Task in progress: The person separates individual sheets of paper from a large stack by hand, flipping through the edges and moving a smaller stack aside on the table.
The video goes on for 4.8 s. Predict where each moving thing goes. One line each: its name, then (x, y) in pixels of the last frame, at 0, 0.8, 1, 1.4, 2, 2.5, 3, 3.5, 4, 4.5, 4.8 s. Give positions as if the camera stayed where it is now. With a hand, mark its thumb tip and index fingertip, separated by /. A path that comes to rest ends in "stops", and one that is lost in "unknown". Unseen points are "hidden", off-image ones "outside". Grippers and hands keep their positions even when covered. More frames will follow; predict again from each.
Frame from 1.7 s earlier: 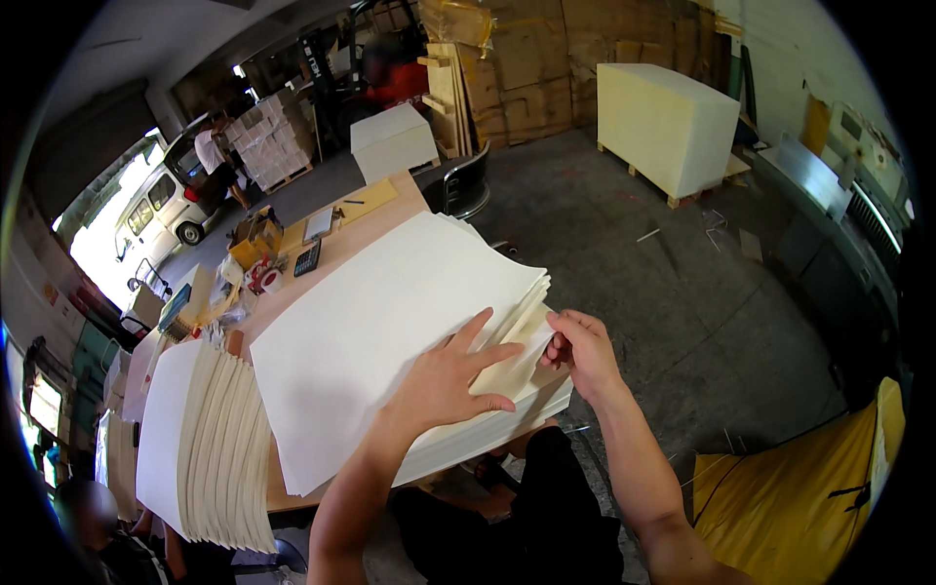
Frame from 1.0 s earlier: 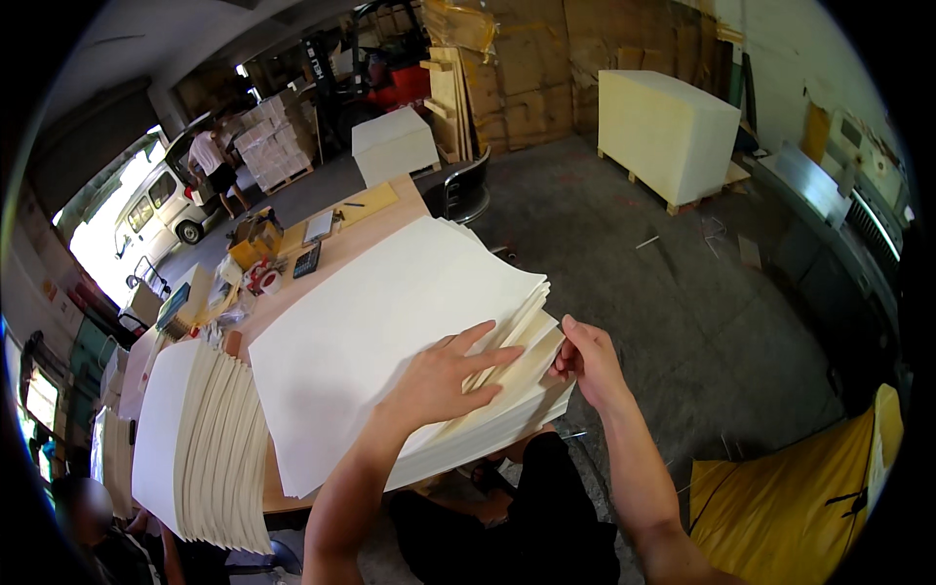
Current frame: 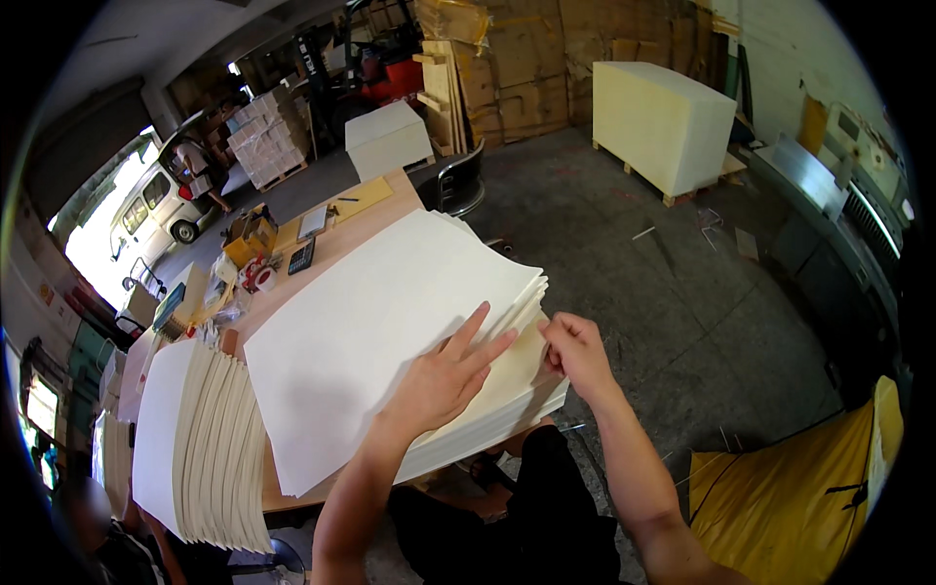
batch of white paper sheets: (380, 332) (377, 332) (380, 331) (378, 335) (368, 364) (384, 388) (374, 398) (301, 398) (139, 403) (168, 431) (164, 442)
left hand: (490, 374)/(513, 349) (496, 384)/(514, 356) (503, 395)/(517, 360) (504, 396)/(518, 361) (419, 433)/(394, 397) (467, 453)/(447, 442) (330, 487)/(354, 474) (299, 529)/(274, 503) (144, 500)/(142, 491) (166, 509)/(172, 501) (159, 519)/(164, 507)
right hand: (544, 320)/(555, 345) (551, 315)/(562, 343) (553, 312)/(561, 340) (511, 409)/(508, 385) (515, 411)/(516, 372) (542, 398)/(534, 360) (553, 366)/(553, 351) (440, 364)/(437, 353) (168, 372)/(170, 358) (185, 398)/(191, 393) (230, 480)/(226, 470)

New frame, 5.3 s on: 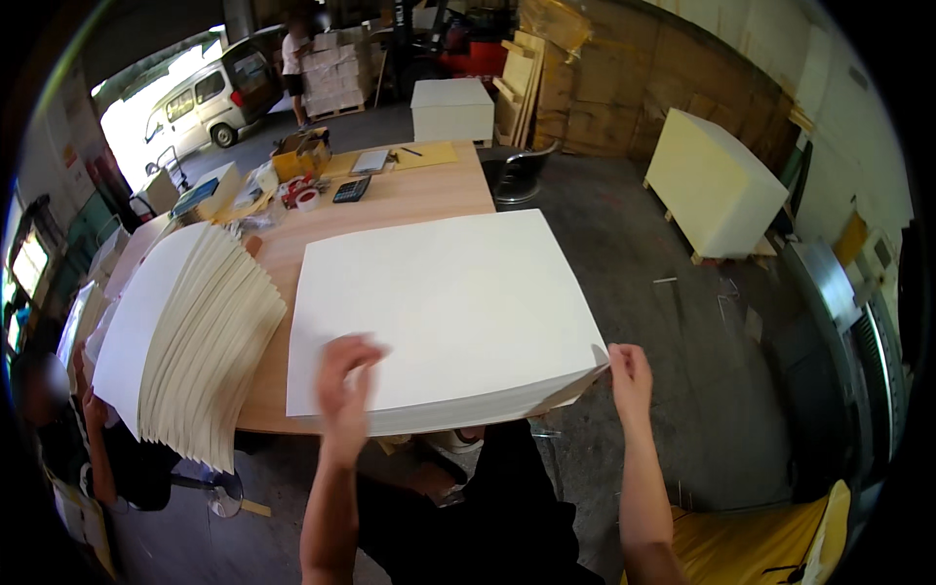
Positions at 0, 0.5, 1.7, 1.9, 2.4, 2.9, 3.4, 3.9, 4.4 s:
batch of white paper sheets: (442, 310) (456, 308) (452, 300) (454, 299) stops
left hand: (367, 369)/(368, 353) (509, 355)/(514, 349) (520, 378)/(525, 348) (517, 347)/(524, 326) (527, 366)/(531, 331) (524, 376)/(532, 342) (528, 373)/(547, 335) (527, 357)/(547, 330) (534, 385)/(540, 348)
right hand: (613, 352)/(612, 358) (583, 330)/(605, 350) (596, 297)/(598, 327) (586, 301)/(590, 330) (593, 307)/(601, 335) (617, 323)/(611, 343) (539, 388)/(536, 371) (599, 330)/(616, 348) (603, 304)/(601, 333)

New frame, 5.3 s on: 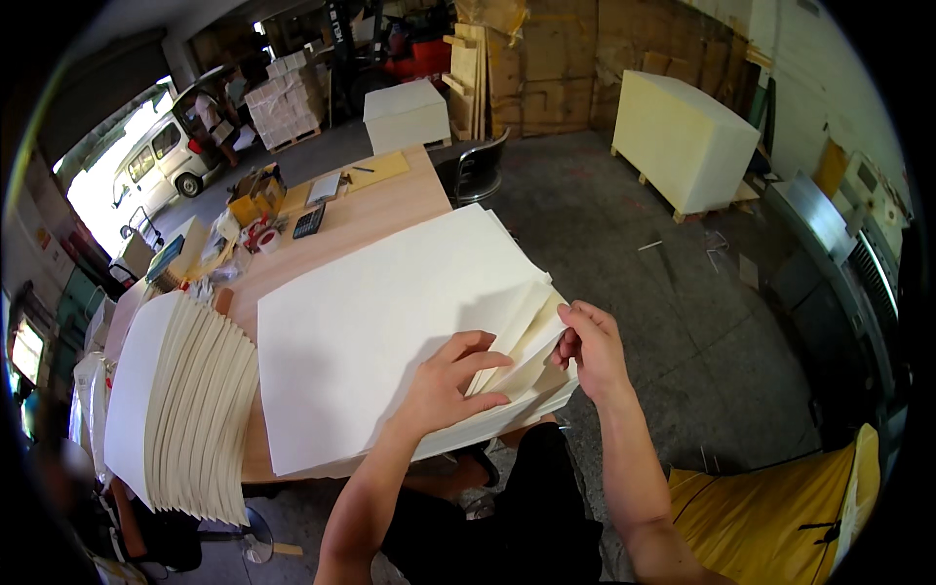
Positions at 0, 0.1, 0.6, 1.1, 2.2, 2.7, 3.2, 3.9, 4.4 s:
left hand: (505, 398)/(508, 361) (501, 395)/(504, 359) (505, 398)/(508, 362) (502, 389)/(512, 361) (508, 383)/(513, 340) (489, 370)/(513, 361) (511, 395)/(516, 359) (499, 379)/(515, 357) (498, 371)/(515, 353)
right hand: (564, 305)/(573, 336) (565, 305)/(574, 337) (565, 303)/(572, 338) (565, 303)/(572, 334) (575, 368)/(598, 373) (554, 321)/(577, 342) (556, 311)/(561, 338) (562, 304)/(568, 337) (561, 312)/(569, 343)

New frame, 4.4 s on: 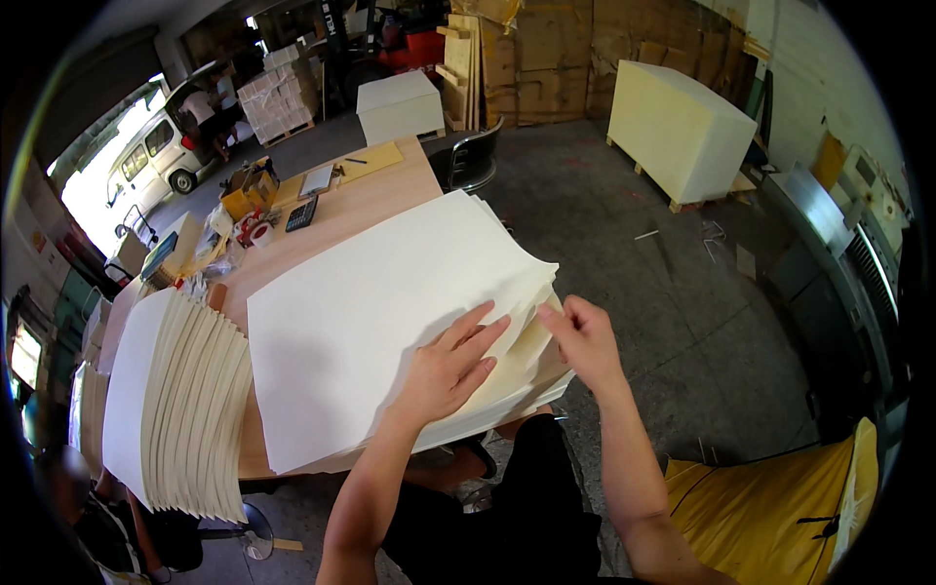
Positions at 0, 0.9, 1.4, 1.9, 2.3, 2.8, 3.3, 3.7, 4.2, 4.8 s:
left hand: (492, 362)/(509, 344) (507, 381)/(513, 352) (507, 389)/(529, 357) (510, 377)/(517, 328) (501, 359)/(524, 335) (517, 389)/(525, 347) (502, 368)/(523, 343) (512, 381)/(526, 351) (501, 362)/(524, 342) (512, 386)/(523, 350)
right hand: (556, 301)/(564, 333) (561, 296)/(568, 325) (528, 397)/(516, 372) (578, 358)/(589, 361) (558, 314)/(571, 343) (562, 303)/(571, 334) (566, 309)/(576, 342) (567, 304)/(571, 336) (559, 315)/(569, 345) (565, 309)/(573, 341)

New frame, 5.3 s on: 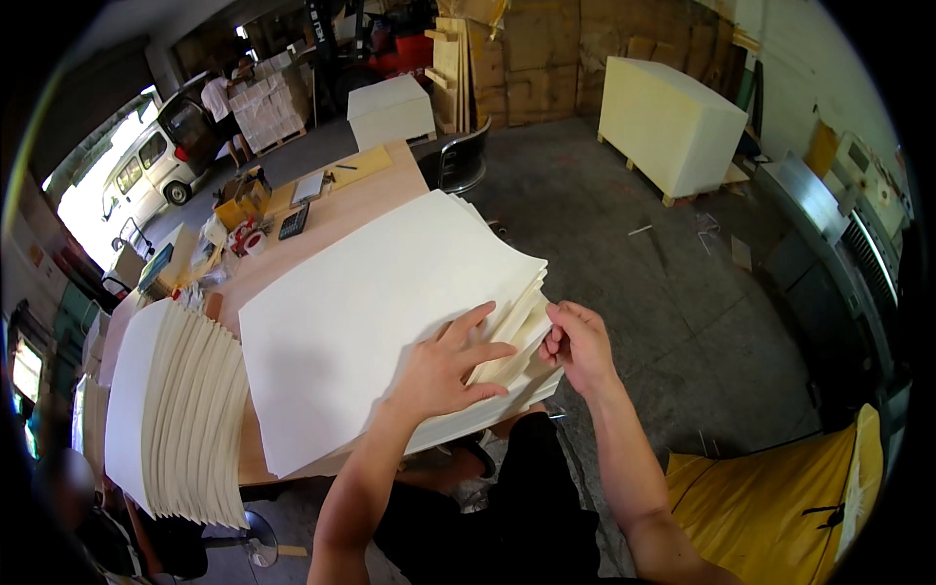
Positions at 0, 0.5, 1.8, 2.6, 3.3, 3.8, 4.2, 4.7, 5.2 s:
batch of white paper sheets: (383, 319) (385, 316) (384, 355) (222, 364) (147, 399) (139, 397) (128, 389) stops
left hand: (497, 377)/(511, 351) (501, 385)/(516, 349) (305, 514)/(318, 480) (222, 517)/(205, 497) (140, 487)/(146, 478) (134, 485)/(138, 473) (204, 519)/(197, 511) (471, 376)/(477, 367) (464, 370)/(468, 358)
right hand: (551, 304)/(560, 333) (510, 397)/(507, 374) (533, 343)/(519, 325) (277, 336)/(283, 315) (155, 364)/(167, 360) (242, 502)/(250, 500) (600, 378)/(595, 383) (560, 353)/(576, 358) (547, 312)/(563, 336)

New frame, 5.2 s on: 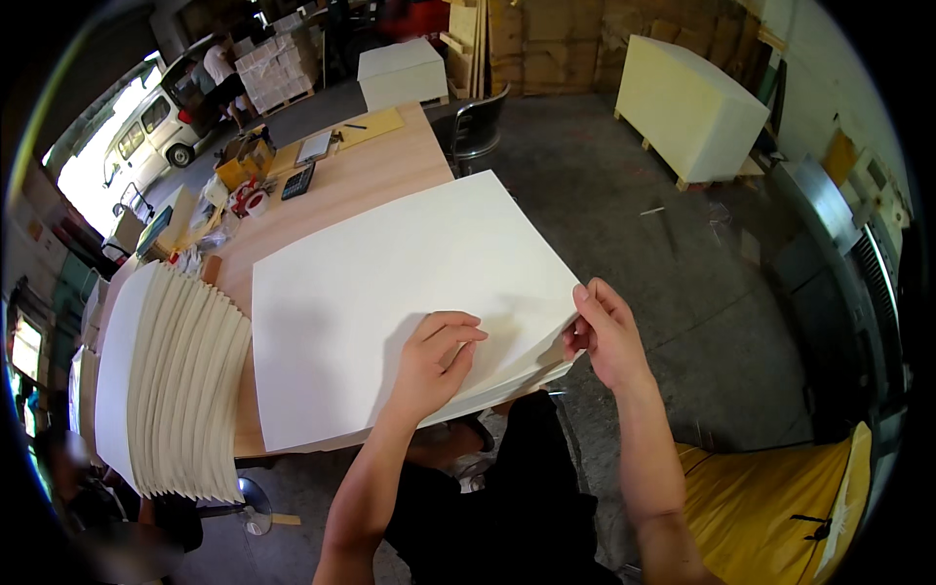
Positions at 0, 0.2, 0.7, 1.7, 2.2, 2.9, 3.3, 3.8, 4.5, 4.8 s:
left hand: (479, 348)/(484, 335) (495, 372)/(492, 337) (492, 370)/(490, 328) (496, 361)/(493, 327) (493, 362)/(492, 328) (495, 371)/(493, 331) (503, 379)/(521, 336) (503, 353)/(510, 323) (515, 377)/(510, 334) (504, 361)/(507, 326)
right hand: (573, 291)/(588, 318) (559, 282)/(570, 311) (562, 270)/(579, 308) (554, 276)/(567, 308) (561, 274)/(571, 310) (559, 340)/(572, 333) (521, 384)/(517, 358) (582, 333)/(606, 342) (567, 278)/(578, 311) (569, 283)/(580, 318)

